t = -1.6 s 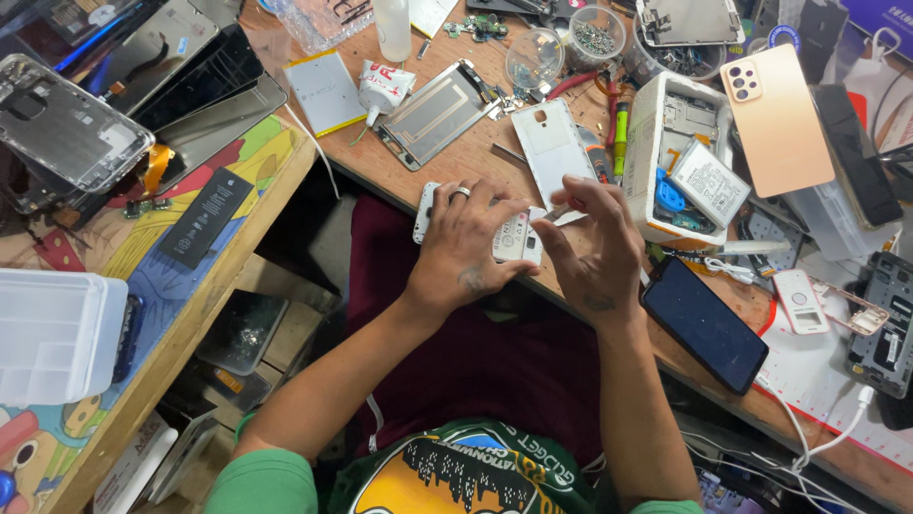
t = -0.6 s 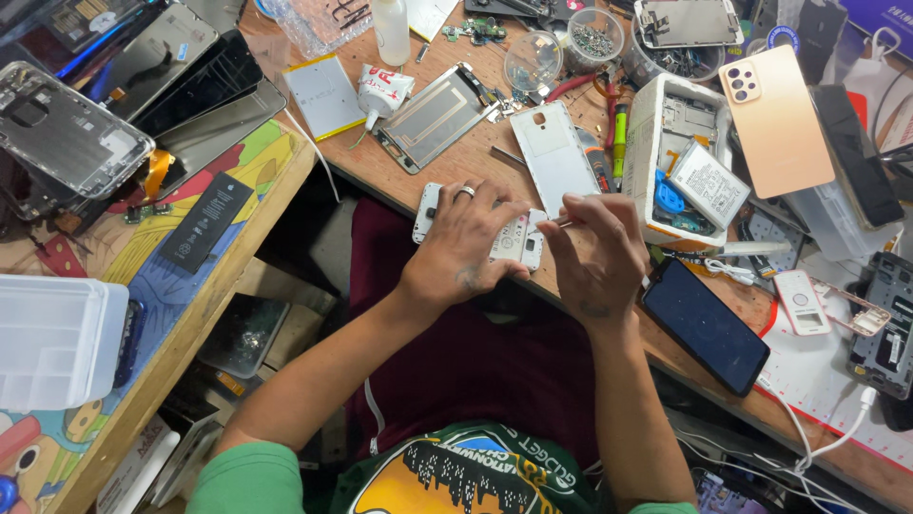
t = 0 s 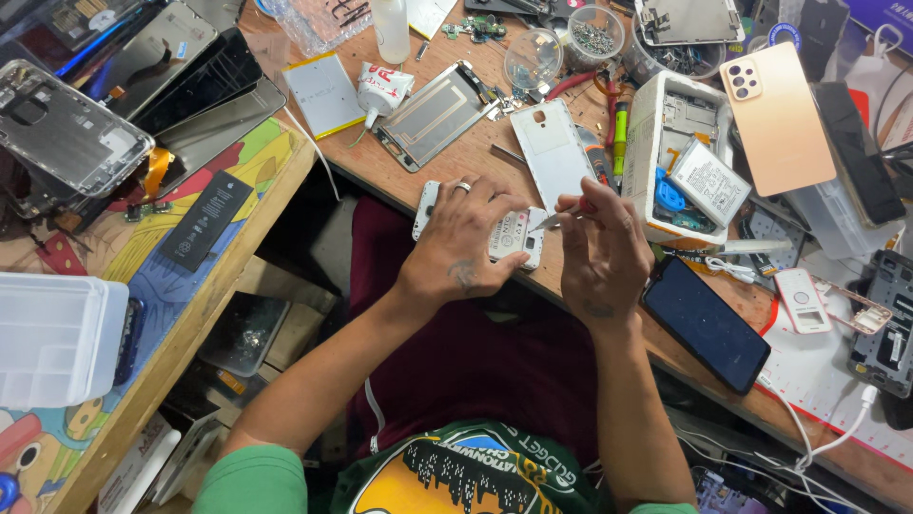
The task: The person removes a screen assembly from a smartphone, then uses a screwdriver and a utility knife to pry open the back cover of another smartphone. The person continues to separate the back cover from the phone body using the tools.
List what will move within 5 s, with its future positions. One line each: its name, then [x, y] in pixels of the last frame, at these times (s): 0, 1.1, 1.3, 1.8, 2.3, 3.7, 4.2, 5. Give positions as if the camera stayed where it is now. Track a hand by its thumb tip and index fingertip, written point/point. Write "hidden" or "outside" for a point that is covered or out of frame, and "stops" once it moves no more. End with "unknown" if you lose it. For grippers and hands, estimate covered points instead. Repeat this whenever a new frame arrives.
white smartphone with open back: [488, 226] [472, 222] [474, 223] [487, 226] [486, 225] [465, 222] [470, 220] [472, 220]
red-capped precision screwdriver: [562, 216] [645, 239] [635, 241] [587, 230] [582, 226] [606, 232] [616, 235] [613, 237]
left hand: [524, 262]/[525, 206] [562, 271]/[569, 265] [564, 278]/[572, 247] [534, 278]/[527, 215] [532, 275]/[525, 216] [550, 240]/[547, 234] [539, 241]/[540, 233] [532, 241]/[541, 227]
right hand: [562, 212]/[588, 180] [640, 244]/[703, 220] [632, 245]/[691, 220] [583, 233]/[625, 197] [580, 228]/[619, 189] [603, 235]/[660, 196] stops

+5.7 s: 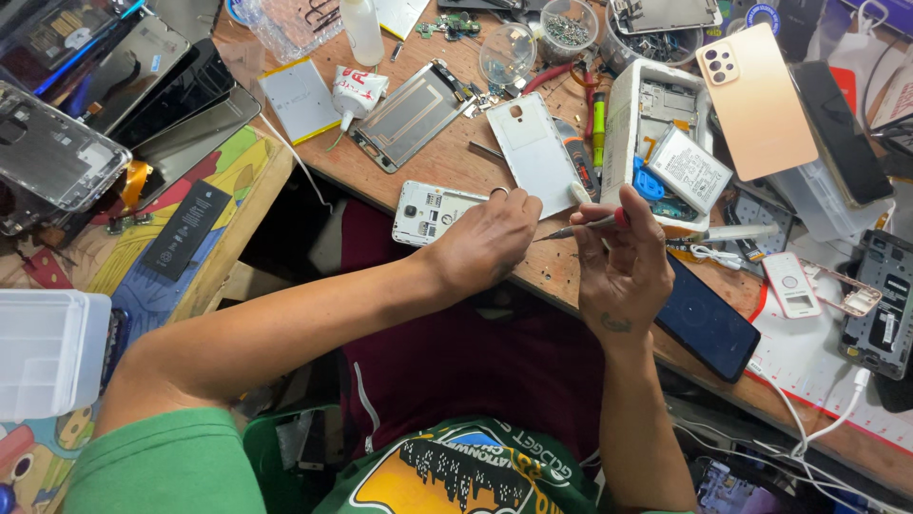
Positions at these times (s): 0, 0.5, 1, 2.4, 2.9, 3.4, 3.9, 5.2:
red-capped precision screwdriver: [582, 227] [571, 220] [566, 219] [575, 223] [581, 224] [583, 223] [584, 223] [546, 220]
left hand: [516, 239]/[522, 222] [508, 236]/[517, 217] [507, 237]/[515, 217] [509, 238]/[520, 228] [510, 235]/[521, 219] [512, 239]/[522, 221] [511, 243]/[518, 219] [412, 229]/[401, 235]
right hand: [579, 229]/[626, 188] [569, 225]/[614, 186] [564, 225]/[610, 185] [581, 223]/[626, 183] [582, 226]/[629, 187] [582, 222]/[631, 181] [585, 224]/[631, 181] [542, 221]/[548, 190]

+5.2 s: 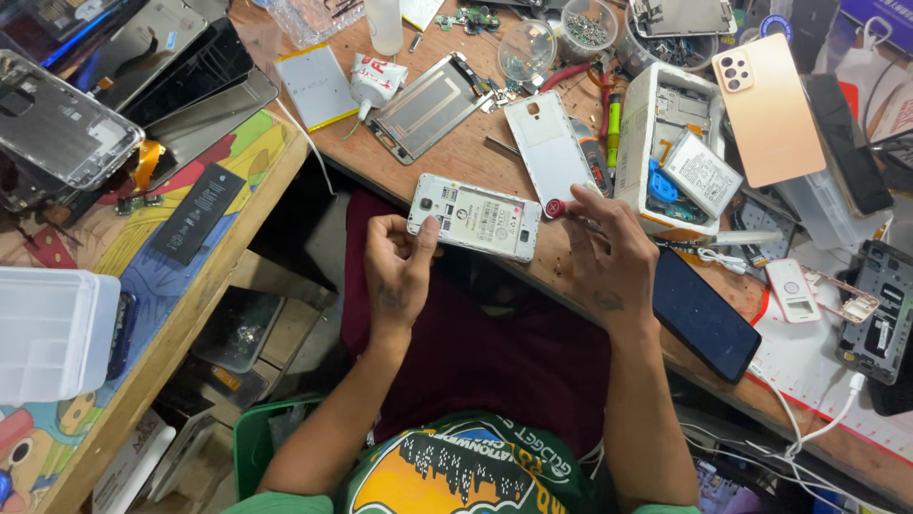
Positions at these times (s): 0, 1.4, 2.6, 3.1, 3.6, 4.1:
white smartphone with open back: [475, 218] [475, 219] [482, 222] [445, 222] [462, 223] [460, 221]
red-capped precision screwdriver: [573, 217] [552, 228] stops
left hand: [433, 219]/[419, 225] [396, 212]/[432, 220] [452, 241]/[452, 211] [438, 244]/[441, 227] [458, 244]/[461, 232] [459, 241]/[461, 230]
right hand: [566, 218]/[576, 186] [483, 286]/[535, 207] [465, 289]/[535, 229] [587, 198]/[581, 174] [594, 161]/[596, 137] [573, 132]/[588, 117]

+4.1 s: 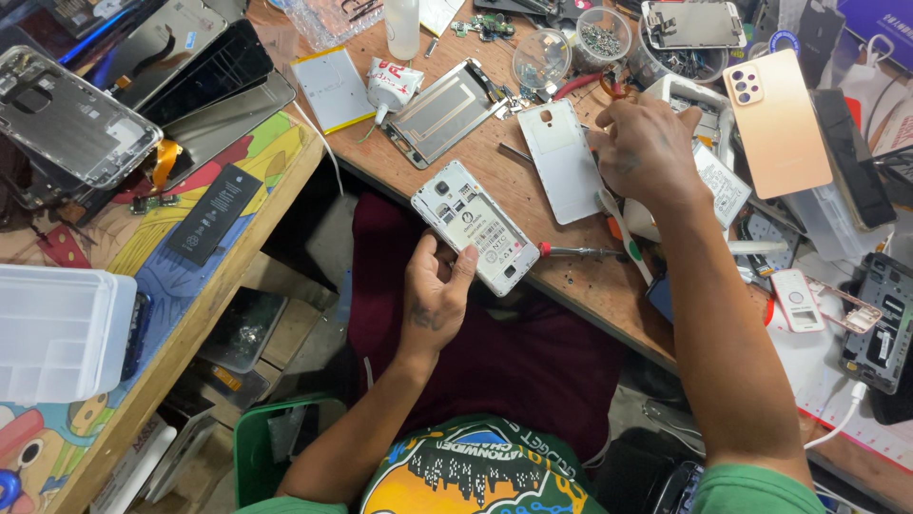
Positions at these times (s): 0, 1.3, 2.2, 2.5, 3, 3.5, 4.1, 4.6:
white smartphone with open back: [475, 227] [481, 197] [481, 197] [481, 197] [481, 197] [489, 202] [479, 203] [478, 203]
white phone back cover: [561, 160] [343, 300] [280, 465] [288, 445] hidden hidden hidden hidden
orange and black opener knife: [615, 160] [615, 160] [589, 131] [645, 104] [595, 259] [672, 274] [609, 258] [602, 258]
left hand: [474, 247]/[476, 236] [316, 300]/[324, 292] [273, 449]/[267, 455] [270, 432]/[263, 434] [497, 278]/[479, 237] [491, 275]/[487, 245] [500, 274]/[488, 249] [504, 275]/[499, 245]
right hand: [586, 142]/[600, 127] [542, 196]/[548, 181] [586, 131]/[601, 117] [658, 86]/[688, 70] [618, 243]/[608, 191] [596, 259]/[600, 245] [549, 251]/[566, 237] [545, 249]/[559, 241]

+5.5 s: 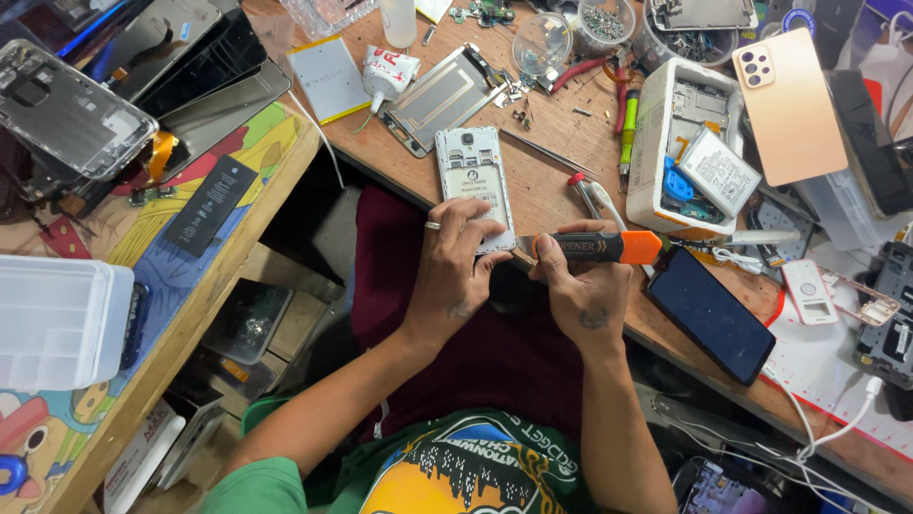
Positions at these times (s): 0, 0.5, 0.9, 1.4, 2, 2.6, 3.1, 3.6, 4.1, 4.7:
orange and black opener knife: [596, 247] [598, 240] [592, 246] [609, 252] [605, 224] [595, 221] [597, 212] [605, 208] [599, 196] [602, 193]
right hand: [543, 237]/[560, 234] [565, 233]/[570, 222] [567, 241]/[569, 224] [560, 240]/[574, 232] [553, 214]/[572, 205] [543, 209]/[564, 202] [552, 204]/[567, 196] [558, 201]/[574, 192] [548, 187]/[566, 183] [560, 188]/[573, 180]

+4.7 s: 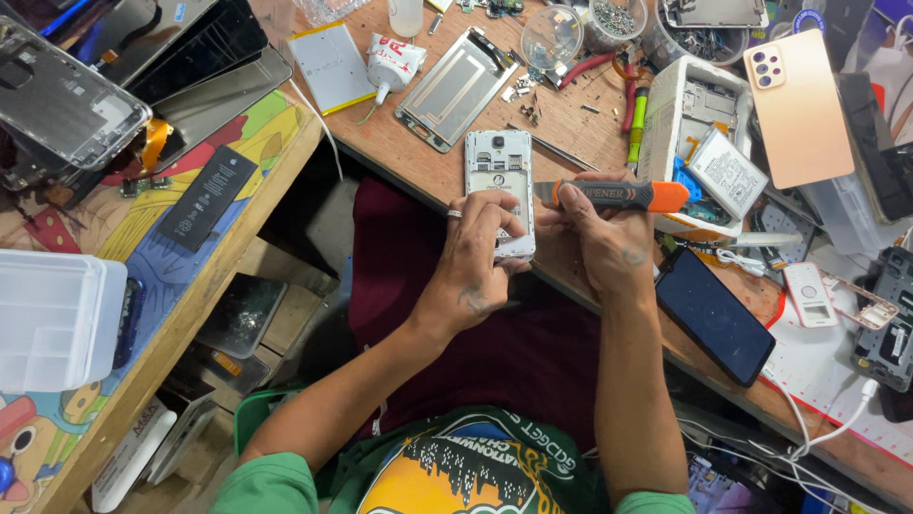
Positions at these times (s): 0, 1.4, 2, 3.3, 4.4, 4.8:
orange and black opener knife: [611, 194] [607, 186] [612, 182] [606, 169] [611, 158] [586, 148]
right hand: [569, 187]/[582, 179] [562, 180]/[575, 172] [565, 175]/[577, 171] [562, 170]/[566, 163] [558, 153]/[565, 149] [536, 155]/[555, 150]

